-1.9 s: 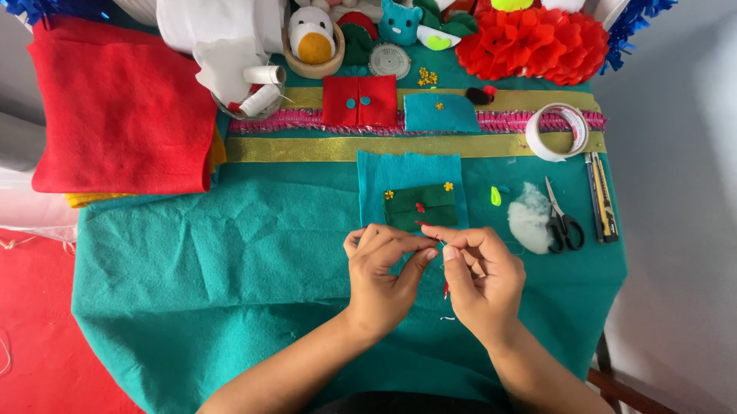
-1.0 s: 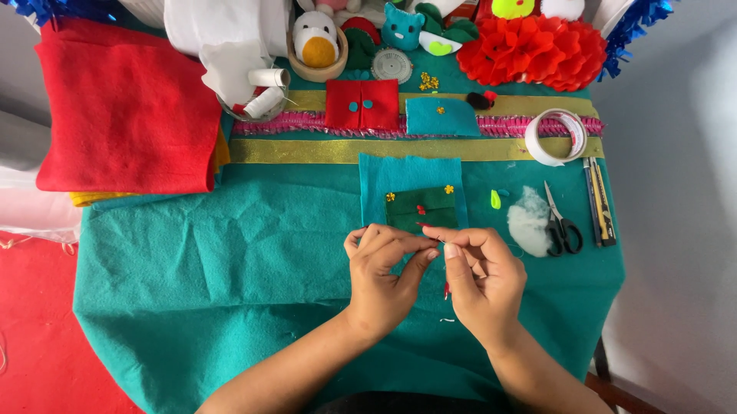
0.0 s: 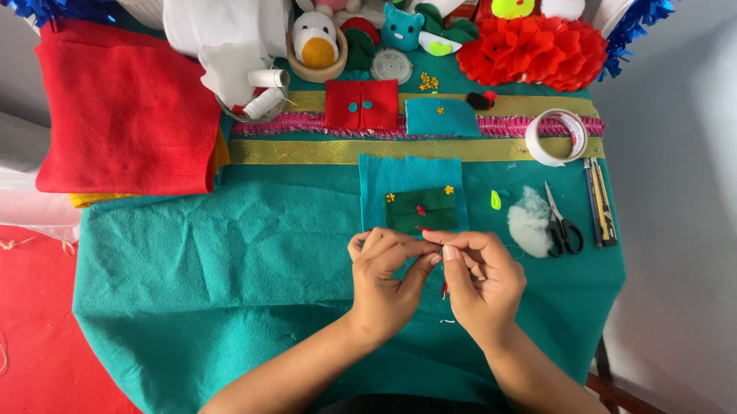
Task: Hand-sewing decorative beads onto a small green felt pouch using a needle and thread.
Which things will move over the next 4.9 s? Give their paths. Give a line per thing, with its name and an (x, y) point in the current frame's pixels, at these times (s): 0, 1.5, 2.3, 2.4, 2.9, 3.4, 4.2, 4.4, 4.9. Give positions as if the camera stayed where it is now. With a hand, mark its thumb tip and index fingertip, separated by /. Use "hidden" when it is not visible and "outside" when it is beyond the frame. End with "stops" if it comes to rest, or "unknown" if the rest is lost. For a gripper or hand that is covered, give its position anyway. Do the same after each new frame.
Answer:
sewing needle: hidden (430, 252) (409, 200) (408, 197) (433, 236) (443, 260) (454, 278) (451, 274) (394, 227)
white thread: (443, 247) (443, 240) (415, 194) (415, 191) (437, 235) (460, 257) (473, 266) (482, 273) (443, 257)
left hand: (436, 251)/(438, 249) (426, 253)/(428, 255) (398, 213)/(409, 227) (397, 212)/(410, 227) (422, 245)/(428, 264) (432, 267)/(442, 286) (434, 275)/(444, 298) (431, 271)/(443, 292) (376, 232)/(388, 244)
right hand: (450, 245)/(446, 247) (465, 216)/(458, 227) (455, 233)/(446, 233) (463, 234)/(455, 227) (480, 259)/(458, 232) (499, 234)/(491, 232) (509, 232)/(503, 247) (537, 237)/(526, 242) (529, 274)/(519, 273)

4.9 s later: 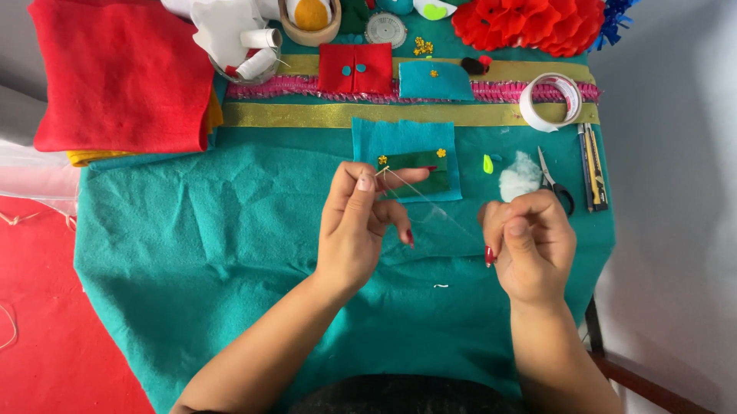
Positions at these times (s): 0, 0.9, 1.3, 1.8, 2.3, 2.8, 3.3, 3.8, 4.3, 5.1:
sewing needle: (381, 171) (371, 139) (426, 174) (432, 197) (398, 161) (379, 147) (388, 144) (406, 143) (422, 141) (418, 122)
white thread: (428, 202) (379, 205) (409, 224) (425, 210) (409, 192) (408, 180) (420, 184) (421, 180) (434, 182) (436, 185)
left hand: (363, 177)/(375, 188) (347, 146)/(363, 163) (403, 171)/(413, 185) (413, 188)/(417, 205) (389, 173)/(406, 186) (373, 159)/(389, 168) (377, 156)/(399, 166) (391, 156)/(411, 162) (404, 154)/(424, 161) (398, 135)/(422, 138)
right hand: (512, 218)/(504, 220) (449, 207)/(455, 210) (472, 215)/(462, 176) (437, 202)/(440, 204) (422, 208)/(426, 208) (436, 212)/(433, 210) (417, 223)/(419, 197) (412, 214)/(418, 207) (423, 209)/(424, 205) (411, 210)/(413, 209)

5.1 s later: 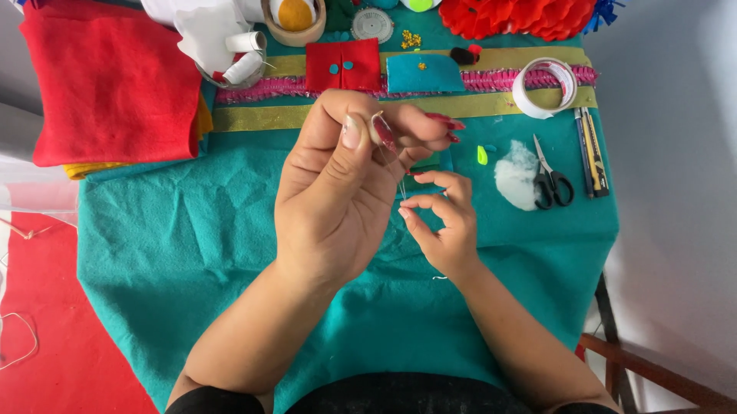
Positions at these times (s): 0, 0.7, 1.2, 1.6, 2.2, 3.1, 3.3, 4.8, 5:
sewing needle: (377, 115) (381, 116) (390, 123) (395, 122) (396, 126) (387, 138) (381, 134) (446, 163) (433, 155)
white thread: (401, 178) (401, 176) (402, 179) (403, 185) (405, 187) (399, 185) (393, 179) (432, 183) (424, 183)
left hand: (358, 130)/(383, 131) (359, 130)/(382, 131) (369, 135)/(395, 143) (371, 135)/(400, 142) (372, 136)/(399, 144) (363, 139)/(385, 149) (357, 138)/(380, 145) (413, 160)/(428, 175) (400, 153)/(415, 171)
right hand: (402, 206)/(404, 205) (413, 203)/(408, 204) (394, 217)/(387, 219) (411, 212)/(406, 224) (414, 225)/(404, 231) (402, 222)/(403, 231) (404, 221)/(401, 229) (431, 182)/(427, 166) (422, 173)/(420, 163)

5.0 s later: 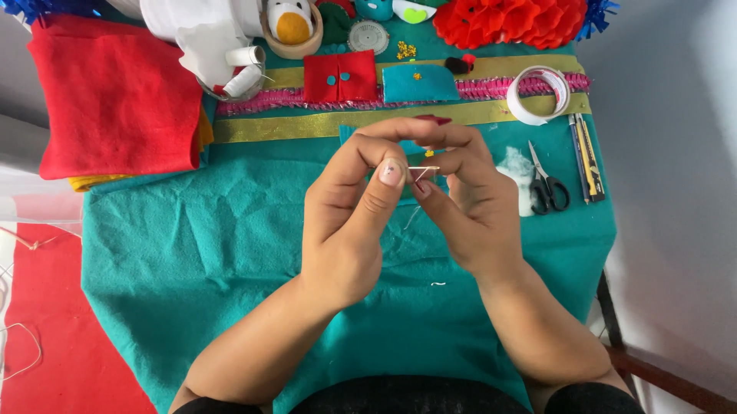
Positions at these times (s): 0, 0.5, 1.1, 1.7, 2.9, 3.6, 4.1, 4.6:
sewing needle: (423, 168) (409, 160) (380, 139) (369, 131) (339, 124) (322, 123) (200, 118) (272, 223)
white thread: (417, 193) (413, 189) (406, 177) (393, 184) (378, 176) (358, 182) (309, 181) (360, 216)
left hand: (391, 166)/(406, 183) (376, 157)/(399, 174) (356, 147)/(372, 170) (343, 144)/(357, 167) (315, 142)/(331, 162) (298, 141)/(320, 159) (197, 140)/(221, 152) (266, 223)/(265, 226)
right hand: (416, 183)/(413, 174) (418, 198)/(406, 184) (409, 206)/(408, 214) (423, 222)/(425, 187) (408, 232)/(404, 235) (383, 249)/(380, 248) (404, 235)/(400, 235) (452, 213)/(446, 218)

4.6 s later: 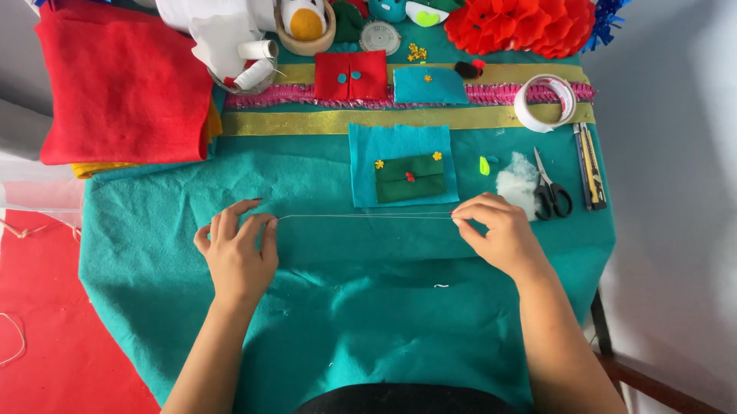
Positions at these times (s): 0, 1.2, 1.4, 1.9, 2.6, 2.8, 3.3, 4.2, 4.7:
black-handled scissors: (548, 189) (548, 189) (548, 189) (548, 189) (548, 189) (548, 189) (549, 188) (493, 248) (485, 248)
left hand: (271, 219)/(270, 222) (435, 215)/(437, 220) (432, 210)/(437, 218) (435, 213)/(435, 225) (439, 213)/(440, 224) (444, 214)/(442, 223) (439, 208)/(449, 209) (449, 212)/(452, 212) (454, 217)/(456, 217)
right hand: (457, 216)/(451, 221) (456, 208)/(450, 199) (477, 205)/(476, 203) (450, 215)/(447, 207) (455, 211)/(453, 207) (456, 209)/(457, 205) (549, 191)/(560, 186) (481, 264)/(484, 251) (472, 265)/(479, 264)

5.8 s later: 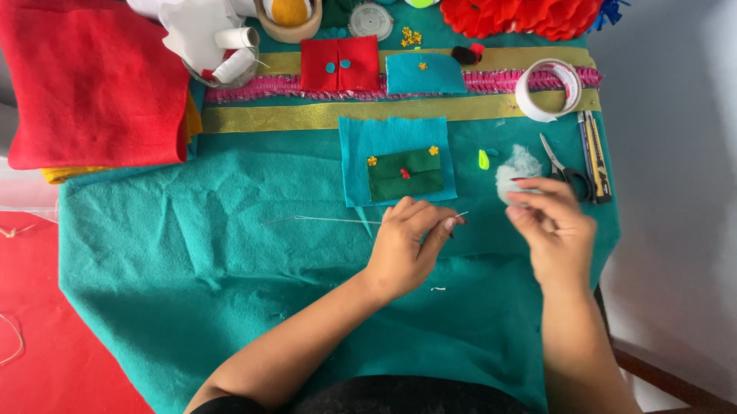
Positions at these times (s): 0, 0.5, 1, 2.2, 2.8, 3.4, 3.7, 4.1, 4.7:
sewing needle: (282, 220) (289, 219) (390, 250) hidden hidden hidden hidden hidden hidden
white thread: (366, 222) (369, 227) (389, 235) (420, 252) (449, 266) (475, 248) (479, 244) (471, 238) (472, 243)
left hand: (454, 218)/(459, 219) (443, 223)/(448, 231) (380, 248)/(385, 254) (388, 273)/(388, 284) (414, 298)/(420, 286) (464, 262)/(458, 250) (465, 260)/(461, 261) (464, 253)/(464, 257) (464, 249)/(466, 253)
right hand: (504, 206)/(508, 196) (475, 213)/(474, 207) (620, 208)/(615, 212) (469, 230)/(471, 235) (523, 209)/(495, 222) (473, 249)/(441, 243) (474, 246)/(443, 237) (485, 250)/(459, 214) (478, 238)/(475, 230)

